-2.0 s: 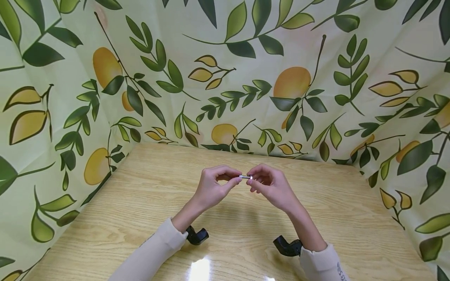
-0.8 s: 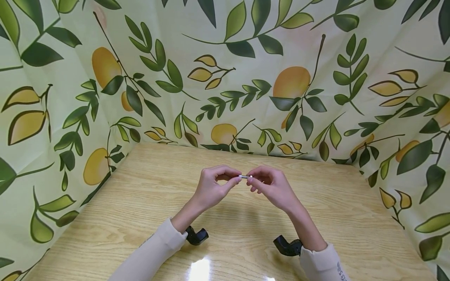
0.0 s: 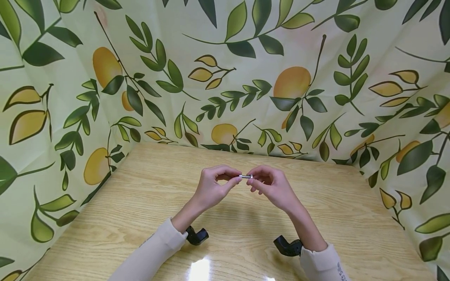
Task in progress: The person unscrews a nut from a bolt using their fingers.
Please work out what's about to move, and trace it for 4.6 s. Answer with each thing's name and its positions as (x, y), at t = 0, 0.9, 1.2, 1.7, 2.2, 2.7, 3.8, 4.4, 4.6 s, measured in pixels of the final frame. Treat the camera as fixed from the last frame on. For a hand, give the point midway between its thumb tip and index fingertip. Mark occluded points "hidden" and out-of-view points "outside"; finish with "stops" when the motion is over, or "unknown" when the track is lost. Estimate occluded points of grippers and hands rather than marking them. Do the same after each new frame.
silver metal bolt: (245, 176) (245, 176) (243, 176) (244, 176) (245, 176) (243, 174) (230, 179) (227, 181) (227, 181)
left hand: (244, 179) (245, 179) (244, 178) (244, 179) (244, 178) (241, 176) (231, 179) (228, 181) (227, 181)

